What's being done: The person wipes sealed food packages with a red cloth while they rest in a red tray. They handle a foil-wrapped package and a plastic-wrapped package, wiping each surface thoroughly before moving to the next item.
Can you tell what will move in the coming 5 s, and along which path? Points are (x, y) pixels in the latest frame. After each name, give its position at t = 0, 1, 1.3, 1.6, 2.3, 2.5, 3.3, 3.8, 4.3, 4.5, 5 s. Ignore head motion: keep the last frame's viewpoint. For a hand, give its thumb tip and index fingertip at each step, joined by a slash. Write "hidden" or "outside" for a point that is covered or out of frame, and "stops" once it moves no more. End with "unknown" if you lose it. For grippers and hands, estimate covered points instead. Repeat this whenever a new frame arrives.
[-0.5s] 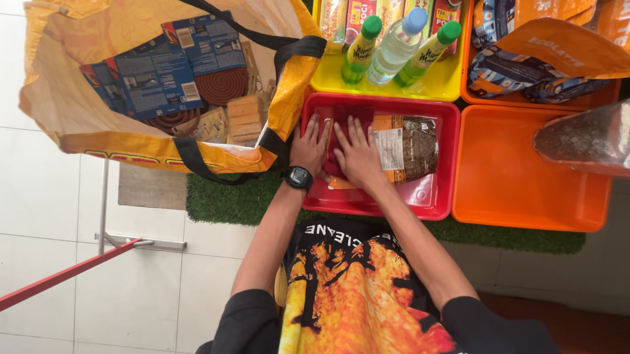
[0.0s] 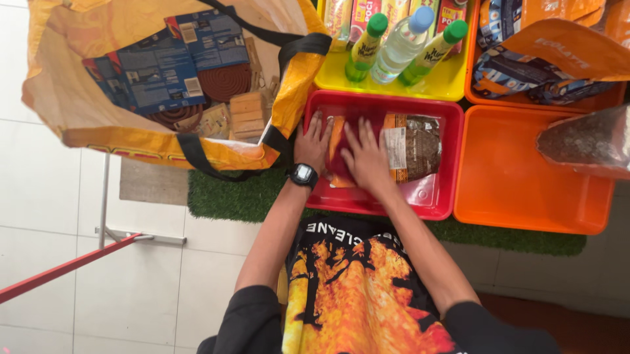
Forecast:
dark red cloth: (355, 144) (367, 160) (364, 162) (359, 146) (369, 140) (377, 172) (385, 178) (388, 142) (398, 159) (403, 141) (413, 165)
left hand: (327, 180)/(330, 116) (327, 179)/(329, 115) (325, 182)/(344, 122) (324, 180)/(347, 123) (324, 179)/(346, 125) (325, 180)/(346, 126) (324, 180)/(345, 126) (336, 170)/(344, 124) (335, 176)/(344, 117) (337, 174)/(345, 115) (351, 157)/(376, 123)
right hand: (342, 153)/(347, 125) (350, 174)/(351, 147) (350, 176)/(348, 151) (343, 154)/(346, 128) (352, 145)/(364, 118) (356, 189)/(368, 162) (360, 195)/(379, 167) (367, 144)/(388, 118) (371, 175)/(388, 151) (383, 139)/(397, 119) (389, 171)/(404, 151)

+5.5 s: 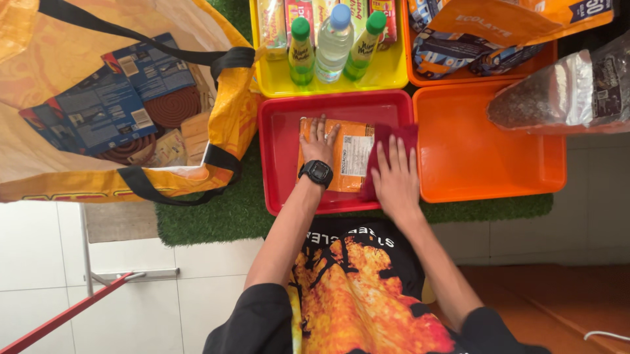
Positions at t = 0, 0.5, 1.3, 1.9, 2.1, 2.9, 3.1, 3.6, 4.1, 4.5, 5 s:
dark red cloth: (392, 157) (385, 141) (381, 127) (385, 148) (387, 135) (382, 132) (384, 138) (384, 153) (390, 166) (383, 149) (387, 157)
orange and clear Ecolatte pouch: (354, 156) (352, 152) (339, 139) (339, 145) stops
left hand: (314, 162)/(337, 123) (322, 162)/(333, 130) (345, 167)/(314, 127) (341, 158)/(357, 122) (362, 162)/(357, 125) stops
right hand: (373, 171)/(382, 144) (373, 140)/(384, 118) (363, 139)/(372, 110) (373, 167)/(389, 139) (370, 143)/(387, 121) (376, 120)/(391, 101) (378, 136)/(400, 114) (386, 135)/(395, 123) (386, 167)/(395, 147) (384, 138)/(400, 119) (383, 147)/(396, 128)

